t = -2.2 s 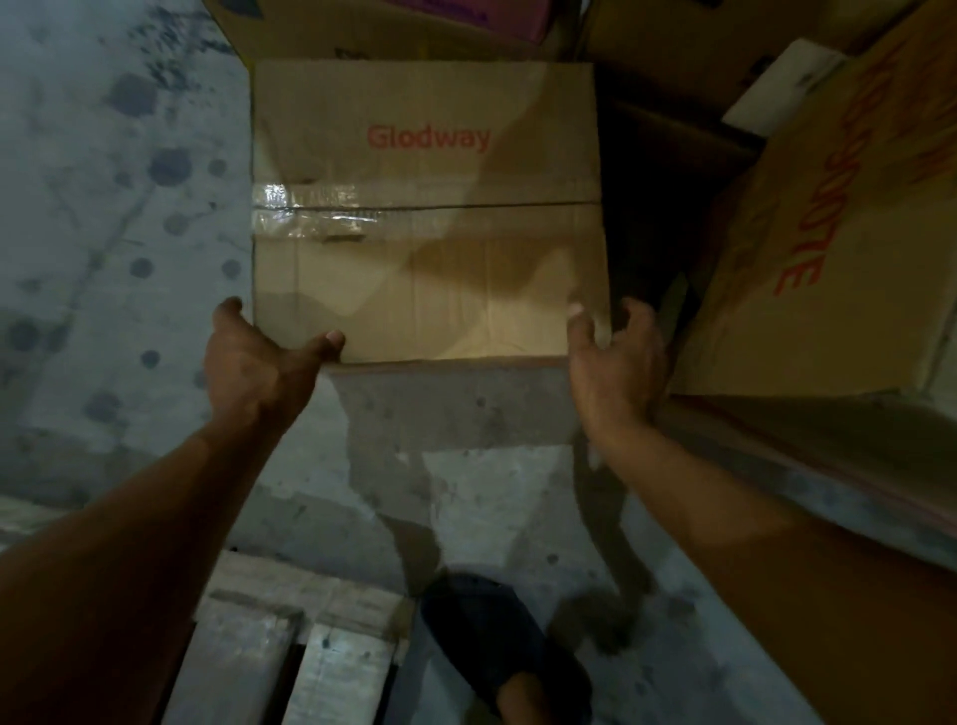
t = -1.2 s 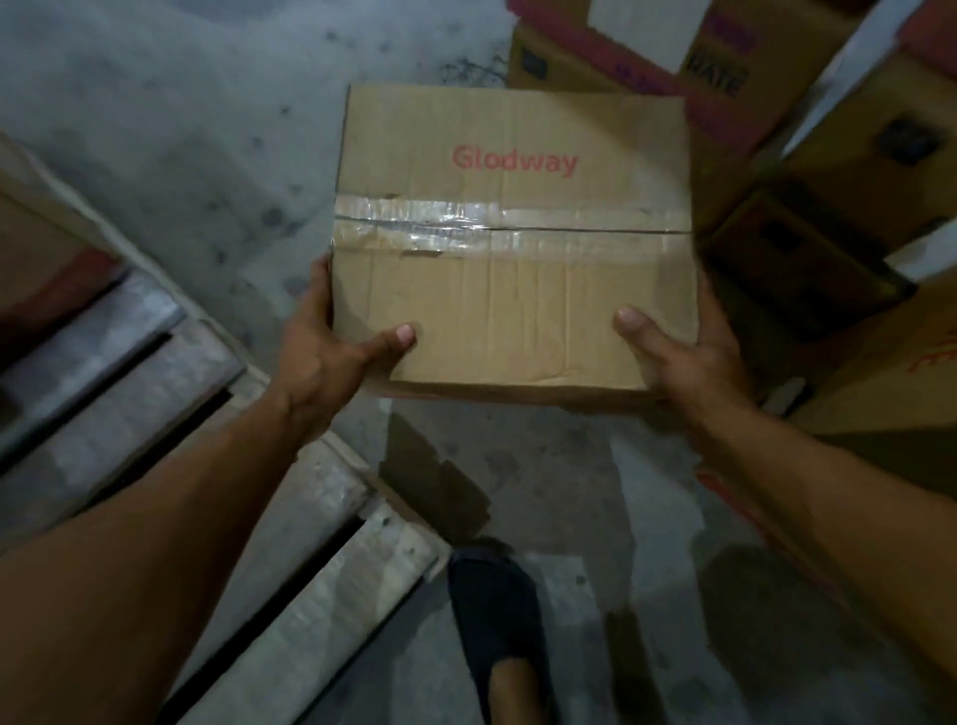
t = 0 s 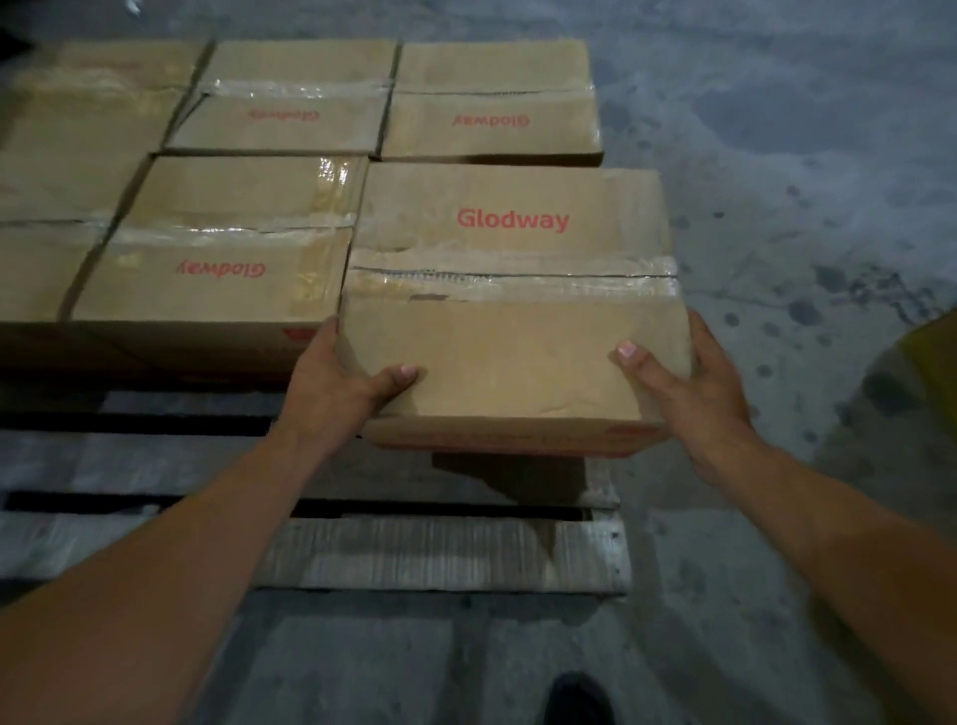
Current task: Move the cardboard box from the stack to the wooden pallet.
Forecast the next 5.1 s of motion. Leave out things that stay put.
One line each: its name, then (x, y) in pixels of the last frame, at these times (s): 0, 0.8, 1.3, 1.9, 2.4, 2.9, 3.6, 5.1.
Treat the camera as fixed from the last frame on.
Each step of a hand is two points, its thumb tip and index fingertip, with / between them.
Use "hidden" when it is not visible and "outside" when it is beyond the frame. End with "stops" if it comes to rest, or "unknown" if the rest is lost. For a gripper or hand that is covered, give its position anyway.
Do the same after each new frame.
cardboard box with red Glodway logo: (514, 299) (487, 255) (482, 257) (507, 267) stops
left hand: (433, 370)/(375, 317) (423, 280)/(367, 273) (406, 295)/(340, 249) (478, 216)/(432, 187) unknown
right hand: (618, 344)/(647, 316) (567, 270)/(595, 251) (551, 270)/(596, 257) (644, 223)/(695, 203) unknown

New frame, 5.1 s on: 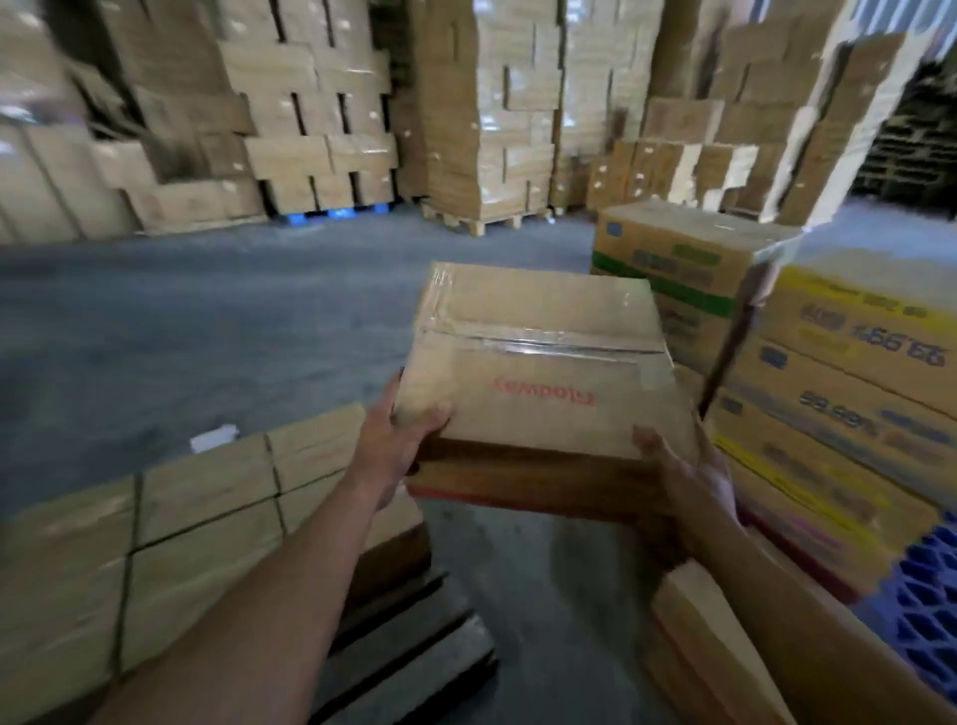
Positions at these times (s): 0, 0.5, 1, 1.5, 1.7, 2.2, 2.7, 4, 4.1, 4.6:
cardboard box with red Glodway logo and clear tape: (541, 381) (215, 527) outside outside outside outside outside outside outside hidden
left hand: (451, 405)/(427, 372) (78, 609)/(18, 577) outside outside outside outside outside (17, 664)/(36, 623) (135, 613)/(155, 573) (619, 609)/(605, 565)
right hand: (636, 428)/(655, 415) (357, 507)/(366, 472) outside/(46, 651) outside outside outside outside (215, 671)/(281, 633) (308, 650)/(373, 617) outside

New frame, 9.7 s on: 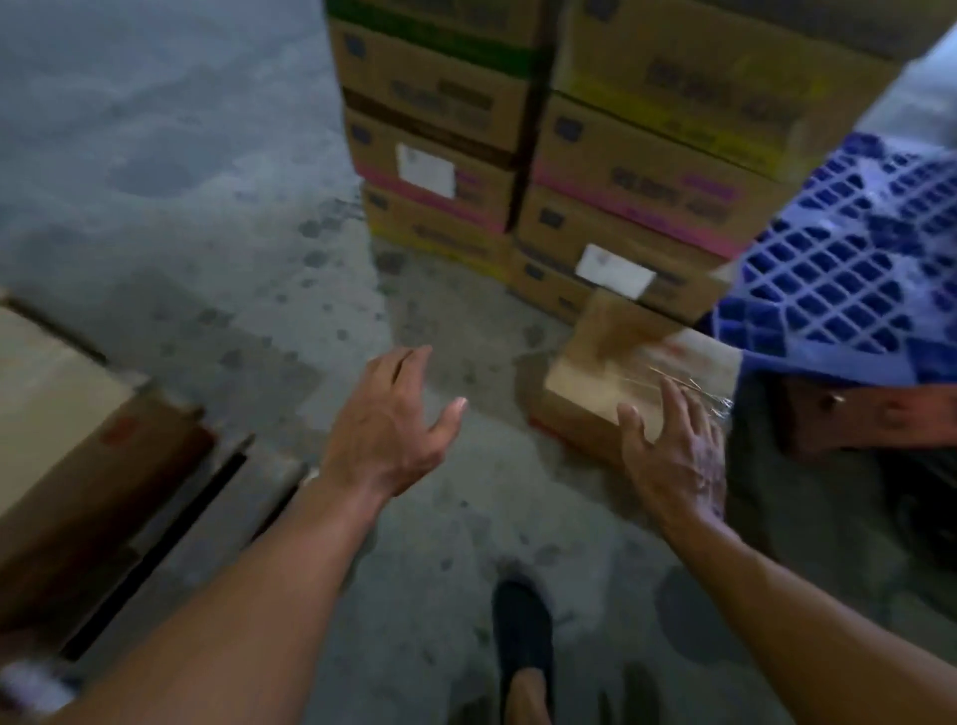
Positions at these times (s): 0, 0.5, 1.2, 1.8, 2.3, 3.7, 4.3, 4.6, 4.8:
cardboard box with red Glodway logo and wrinkled tape: (636, 374) (636, 374) (626, 380) (603, 381) (462, 364) (175, 526) (171, 518) stops
left hand: (460, 398)/(423, 364) (595, 381)/(566, 355) (586, 385)/(549, 349) (562, 393)/(540, 367) (402, 470)/(351, 433) outside (96, 712)/outside (99, 712)/outside (108, 715)/outside
right hand: (628, 401)/(669, 371) (699, 434)/(731, 434) (672, 432)/(714, 441) (668, 426)/(709, 419) (556, 436)/(597, 388) (243, 540)/(253, 492) (237, 533)/(246, 488) (243, 530)/(265, 483) (239, 541)/(272, 473)

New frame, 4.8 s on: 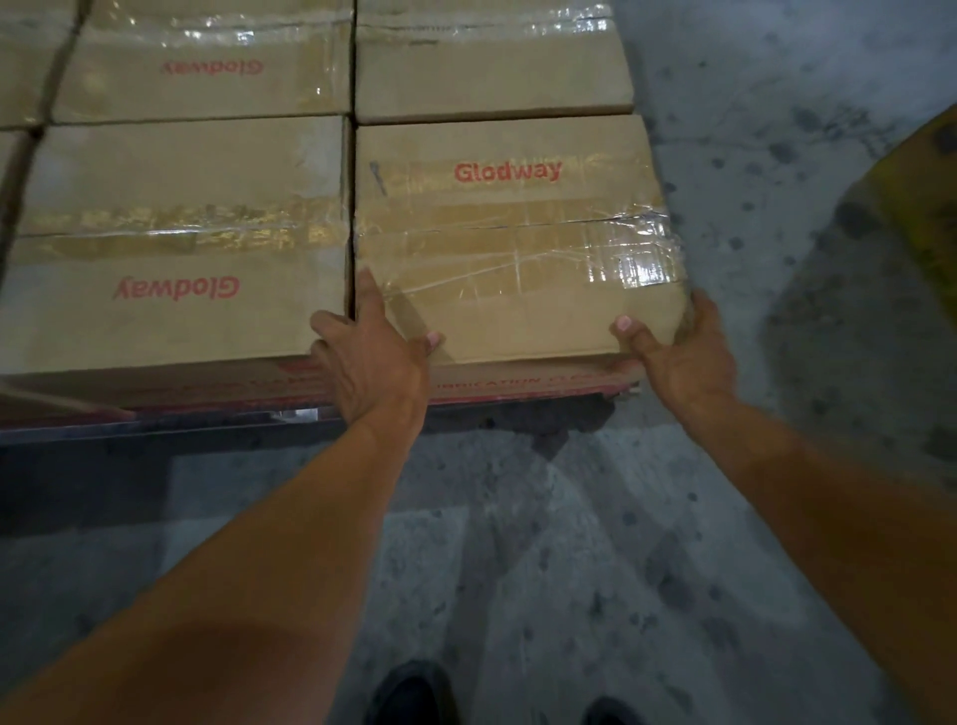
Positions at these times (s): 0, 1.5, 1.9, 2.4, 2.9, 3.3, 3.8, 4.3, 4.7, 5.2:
cardboard box with red Glodway logo and wrinkled tape: (516, 247) hidden hidden hidden hidden hidden hidden hidden hidden (500, 124)

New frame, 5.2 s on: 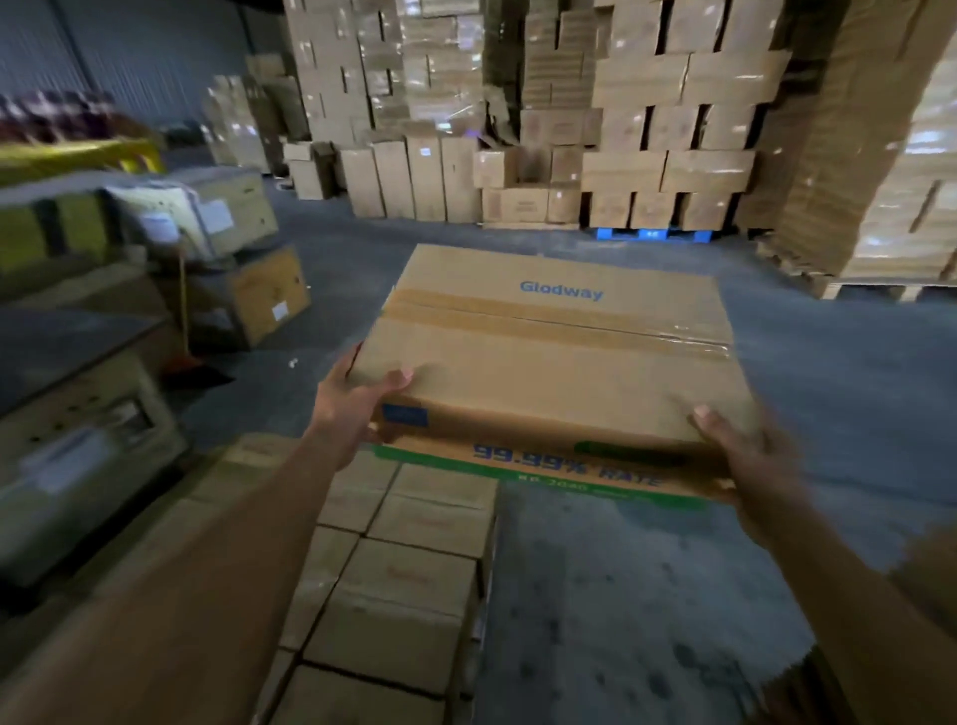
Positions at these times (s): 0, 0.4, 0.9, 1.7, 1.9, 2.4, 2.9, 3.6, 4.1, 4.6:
cardboard box with green stripe and blue logo: (553, 366) (421, 392) (342, 417) (360, 458) (358, 462) (363, 465) (363, 463) (361, 465) (361, 465) hidden
left hand: (412, 370)/(388, 347) (252, 381)/(239, 356) (196, 402)/(193, 389) (256, 454)/(254, 442) (257, 458)/(255, 447) (254, 458)/(251, 448) (256, 457)/(242, 457) (257, 437)/(275, 422) (500, 583)/(536, 493) outside/(927, 629)
right hand: (696, 407)/(708, 393) (466, 423)/(492, 406) (332, 421)/(376, 417) (352, 468)/(359, 462) (350, 469)/(363, 462) (354, 475)/(360, 465) (347, 467)/(387, 468) (368, 501)/(409, 500) outside outside

